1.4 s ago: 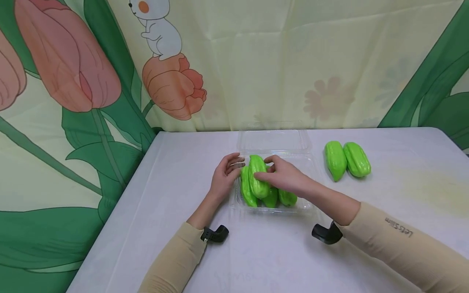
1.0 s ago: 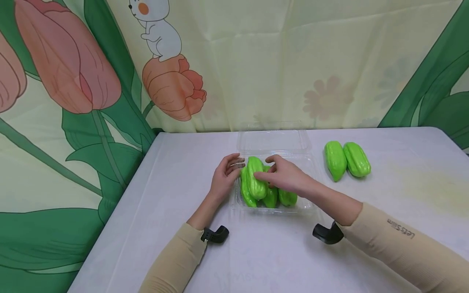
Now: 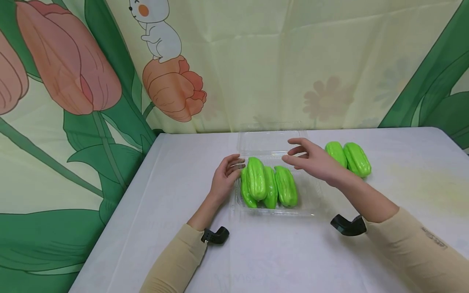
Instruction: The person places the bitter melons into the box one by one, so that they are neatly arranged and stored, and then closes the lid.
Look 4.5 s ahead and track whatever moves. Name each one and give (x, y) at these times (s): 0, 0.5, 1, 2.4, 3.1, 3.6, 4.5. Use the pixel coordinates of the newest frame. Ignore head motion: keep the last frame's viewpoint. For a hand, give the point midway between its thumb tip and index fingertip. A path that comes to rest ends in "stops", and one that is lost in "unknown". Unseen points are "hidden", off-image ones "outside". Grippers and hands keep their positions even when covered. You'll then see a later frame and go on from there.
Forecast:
green bitter melon: (358, 160) (358, 160) hidden (356, 159) (360, 156) (349, 150) (308, 163)
right hand: (288, 149) (313, 139) (333, 138) (358, 149) (368, 145) (355, 142) (312, 156)

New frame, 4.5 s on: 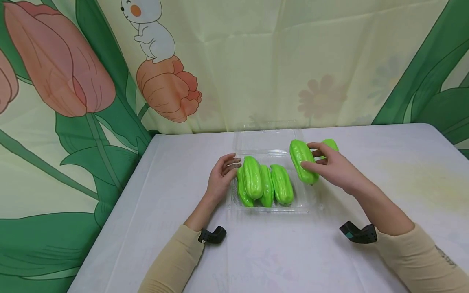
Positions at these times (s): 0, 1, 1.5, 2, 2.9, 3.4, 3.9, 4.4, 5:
green bitter melon: (303, 162) (292, 174) (300, 179) (301, 179) (302, 186) stops
right hand: (307, 154) (298, 165) (307, 159) (304, 153) (310, 150) (325, 139) (338, 134) (341, 140) (335, 148)

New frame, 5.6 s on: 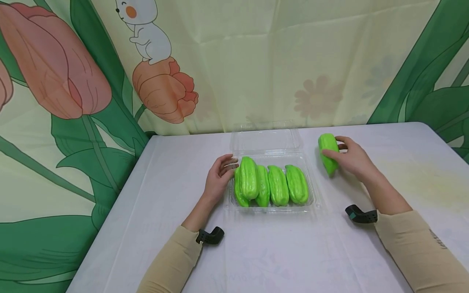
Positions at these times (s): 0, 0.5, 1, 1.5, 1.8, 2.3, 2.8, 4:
green bitter melon: (329, 154) (322, 148) (305, 151) (292, 158) (287, 162) (274, 168) (268, 175) (268, 179)
right hand: (334, 143) (327, 137) (309, 141) (296, 148) (291, 152) (277, 158) (272, 164) (287, 155)

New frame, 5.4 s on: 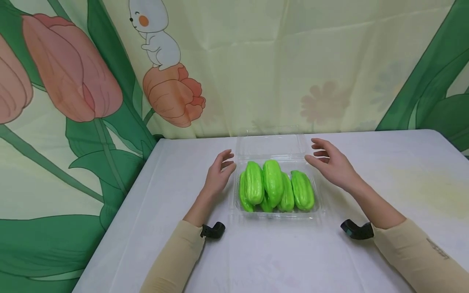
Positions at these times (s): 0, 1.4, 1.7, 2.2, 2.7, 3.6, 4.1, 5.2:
left hand: (235, 157) (240, 153) (241, 155) (241, 154) (240, 154) (237, 164) (236, 168) (233, 181)
right hand: (312, 148) (309, 152) (309, 151) (310, 149) (310, 149) (317, 160) (318, 164) (317, 167)

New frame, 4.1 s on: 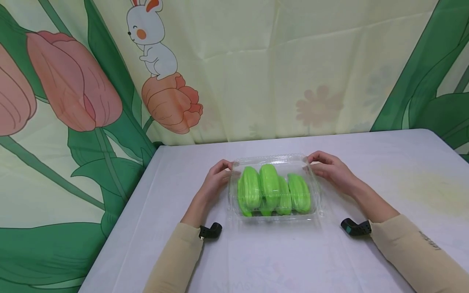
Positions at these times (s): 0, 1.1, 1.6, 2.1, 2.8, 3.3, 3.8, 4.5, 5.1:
left hand: (233, 172) (231, 185) (233, 213) (237, 220) (236, 218) (236, 218) (236, 217) (235, 216) (229, 201)
right hand: (312, 165) (312, 168) (312, 168) (312, 167) (324, 203) (327, 214) (327, 215) (326, 215) (325, 197)

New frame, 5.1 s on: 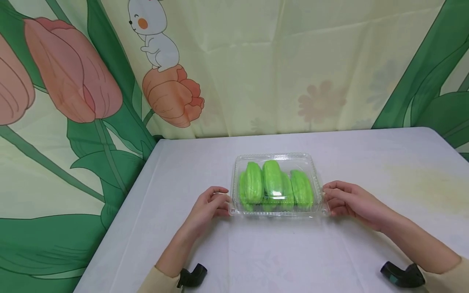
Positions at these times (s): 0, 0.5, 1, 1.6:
green bitter melon: (254, 182) (254, 182) (255, 179) (256, 165)
green bitter melon: (302, 190) (302, 190) (302, 186) (299, 171)
green bitter melon: (273, 182) (273, 182) (273, 178) (273, 164)
clear plastic box with hinged lid: (277, 186) (277, 186) (277, 181) (276, 166)
left hand: (230, 196) (234, 193) (235, 188) (237, 172)
right hand: (326, 194) (322, 188) (322, 184) (318, 168)

